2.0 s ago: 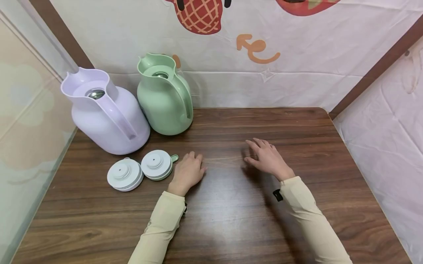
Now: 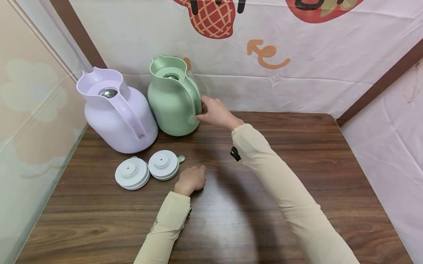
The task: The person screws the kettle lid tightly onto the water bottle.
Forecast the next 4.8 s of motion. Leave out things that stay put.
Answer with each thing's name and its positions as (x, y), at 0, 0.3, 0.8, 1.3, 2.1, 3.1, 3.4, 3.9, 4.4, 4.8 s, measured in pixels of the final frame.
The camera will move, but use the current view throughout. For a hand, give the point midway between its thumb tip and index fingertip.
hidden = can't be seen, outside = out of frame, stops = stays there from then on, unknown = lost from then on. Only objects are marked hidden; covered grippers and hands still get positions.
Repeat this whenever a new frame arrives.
green thermos jug: (174, 100) (174, 100) (174, 100) (176, 102) (191, 107) (213, 112) (220, 115) (231, 117) (241, 121) (249, 123)
right hand: (188, 112) (187, 110) (187, 108) (188, 111) (205, 118) (225, 127) (232, 132) (242, 137) (248, 143) (254, 146)

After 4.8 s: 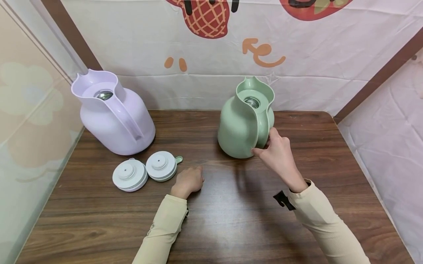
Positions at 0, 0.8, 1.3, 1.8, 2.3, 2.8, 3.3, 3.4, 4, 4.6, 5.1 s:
green and white lid: (161, 166) (161, 166) (161, 166) (161, 166) (161, 166) (161, 166) (166, 167) (166, 166) (167, 166) (168, 164) (171, 156)
left hand: (194, 175) (193, 175) (194, 175) (194, 174) (191, 173) (176, 160) (162, 162) (162, 163) (160, 163) (159, 160) (160, 153)

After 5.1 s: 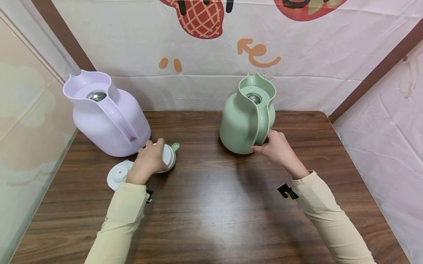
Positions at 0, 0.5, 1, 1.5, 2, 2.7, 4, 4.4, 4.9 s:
green and white lid: (165, 158) (169, 147) (173, 134) (181, 120) (187, 112) (193, 103) (213, 82) (222, 77) (243, 70)
left hand: (156, 154) (158, 147) (161, 134) (168, 120) (173, 112) (179, 103) (195, 80) (206, 74) (229, 66)

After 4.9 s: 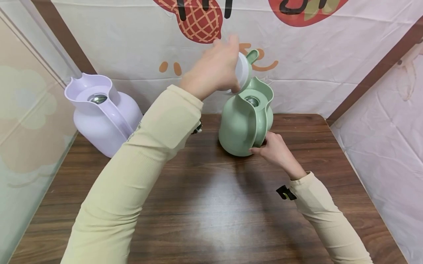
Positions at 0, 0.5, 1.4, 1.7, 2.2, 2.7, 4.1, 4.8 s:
green and white lid: (241, 73) (255, 72) (263, 79) (262, 82) (261, 85) (261, 86) stops
left hand: (227, 69) (239, 70) (248, 72) (248, 81) (249, 84) (248, 86) (252, 81) (252, 83)

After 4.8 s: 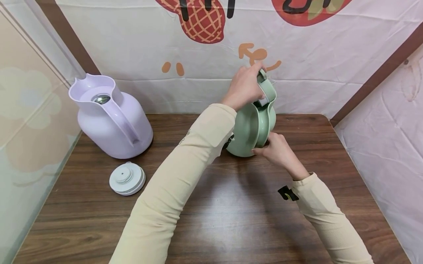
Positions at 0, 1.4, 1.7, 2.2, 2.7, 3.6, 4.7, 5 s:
left hand: (255, 84) (243, 86) (239, 85) (235, 88) (233, 89) (231, 86) (239, 86) (236, 87)

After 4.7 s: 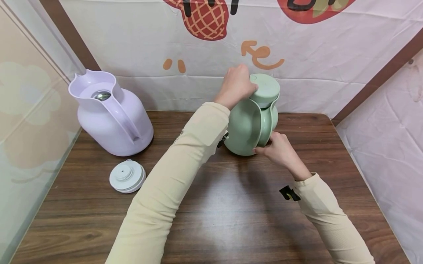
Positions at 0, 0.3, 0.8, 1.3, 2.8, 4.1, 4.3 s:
left hand: (242, 84) (239, 85) (249, 89) stops

